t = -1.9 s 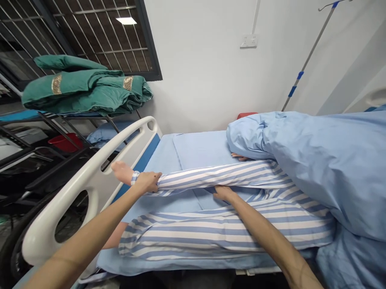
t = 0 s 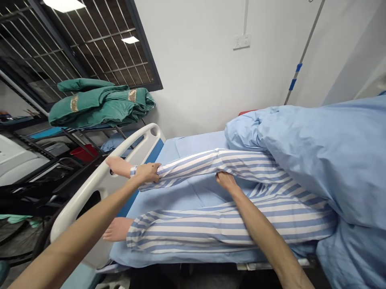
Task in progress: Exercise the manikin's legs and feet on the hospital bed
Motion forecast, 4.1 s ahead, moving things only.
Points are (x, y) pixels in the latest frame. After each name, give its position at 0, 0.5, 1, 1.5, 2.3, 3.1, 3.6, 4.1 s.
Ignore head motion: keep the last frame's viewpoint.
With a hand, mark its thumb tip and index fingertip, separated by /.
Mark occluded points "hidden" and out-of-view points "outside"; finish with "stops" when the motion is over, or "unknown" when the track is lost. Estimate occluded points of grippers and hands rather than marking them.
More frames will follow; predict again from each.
manikin's right leg in striped pajamas: (214, 161) (210, 165) (220, 154) (222, 151) (209, 169) (221, 156) (226, 147) (222, 149)
left hand: (157, 180)/(160, 171) (154, 178)/(158, 169) (178, 186)/(178, 177) (188, 188)/(186, 182) (153, 177)/(157, 169) (176, 184)/(175, 177) (191, 182)/(189, 175) (188, 185)/(187, 178)
right hand: (218, 176)/(217, 176) (214, 180)/(213, 176) (220, 169)/(220, 165) (222, 169)/(221, 165) (215, 183)/(213, 178) (221, 170)/(219, 171) (226, 167)/(225, 159) (226, 168)/(225, 164)

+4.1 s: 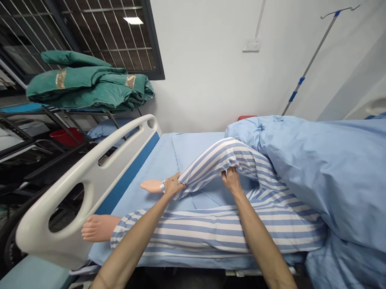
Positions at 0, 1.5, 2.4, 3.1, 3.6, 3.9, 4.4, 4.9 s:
manikin's right leg in striped pajamas: (224, 153) (208, 179) (204, 181) (200, 181) (198, 183) stops
manikin's left leg in striped pajamas: (211, 230) (211, 230) (211, 230) (211, 230) (211, 230) (211, 230) (208, 222) (208, 222)
left hand: (183, 185)/(182, 177) (158, 186)/(159, 178) (160, 186)/(159, 179) (159, 187)/(160, 179) (161, 190)/(163, 178) (154, 235)/(158, 219) (147, 240)/(159, 219) (148, 237)/(158, 221)
right hand: (225, 172)/(224, 168) (214, 198)/(212, 189) (201, 180)/(201, 180) (193, 175)/(192, 171) (213, 199)/(210, 192) (232, 244)/(227, 233) outside outside

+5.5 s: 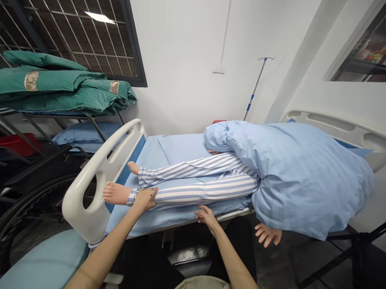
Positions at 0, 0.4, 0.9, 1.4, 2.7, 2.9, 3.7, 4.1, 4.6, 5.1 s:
manikin's left leg in striped pajamas: (199, 192) (204, 187) (215, 175) (216, 177) (214, 180) (217, 176) (215, 183) (206, 189) (210, 184) (215, 180)
left hand: (152, 200)/(157, 193) (151, 196)/(156, 188) (173, 200)/(174, 189) (178, 202)/(178, 191) (165, 200)/(167, 188) (178, 202)/(177, 190) (165, 198)/(168, 187) (149, 197)/(158, 188) (162, 200)/(165, 187) (177, 205)/(177, 193)
right hand: (198, 211)/(199, 206) (205, 200)/(207, 198) (220, 187)/(218, 183) (219, 189)/(219, 186) (217, 192)/(218, 189) (220, 188)/(220, 184) (216, 193)/(218, 192) (205, 203)/(206, 200) (215, 193)/(217, 191) (217, 189)/(218, 189)

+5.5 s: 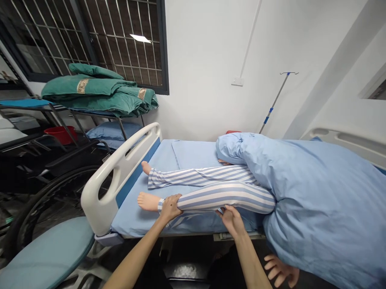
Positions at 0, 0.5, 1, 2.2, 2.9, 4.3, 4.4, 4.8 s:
manikin's left leg in striped pajamas: (224, 193) (217, 201) (212, 204) (211, 205) (208, 209) (202, 208) (202, 207) (200, 210)
left hand: (180, 209)/(182, 198) (161, 207)/(167, 196) (156, 208)/(162, 200) (154, 203)/(160, 196) (157, 213)/(163, 204) (167, 198)/(168, 198) (165, 208)/(166, 202) (158, 215)/(165, 203)
right hand: (226, 205)/(227, 203) (215, 213)/(217, 210) (210, 216)/(213, 214) (209, 215)/(208, 217) (207, 222)/(208, 226) (201, 198)/(199, 200) (202, 200)/(200, 202) (201, 202)/(198, 197)

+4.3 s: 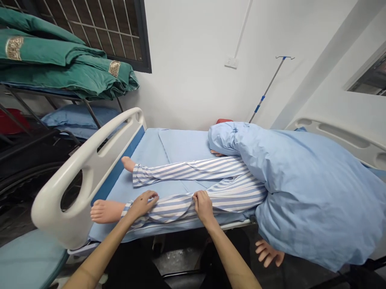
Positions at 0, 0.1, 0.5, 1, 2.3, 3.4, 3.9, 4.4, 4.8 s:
left hand: (156, 199)/(157, 198) (154, 210)/(155, 203) (146, 219)/(155, 204) (142, 222)/(151, 205) (146, 252)/(155, 231) (154, 225)/(159, 220) unknown
right hand: (196, 197)/(194, 199) (196, 198)/(194, 201) (196, 202)/(193, 196) (181, 201)/(180, 197) stops

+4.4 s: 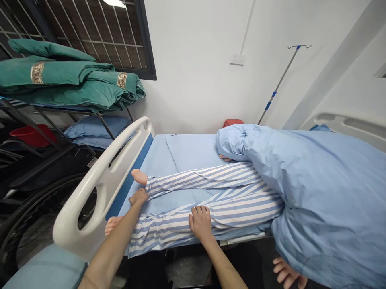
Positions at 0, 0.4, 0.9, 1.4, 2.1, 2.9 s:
left hand: (147, 192)/(145, 192) (151, 188)/(142, 186) (162, 185)/(162, 175) (165, 193)/(166, 181) (172, 221)/(173, 217) (167, 173)/(169, 175)
right hand: (191, 215)/(191, 210) (191, 215)/(191, 211) (191, 215)/(192, 210) (191, 215)/(192, 211) (192, 215)/(193, 212) (181, 194)/(180, 199)

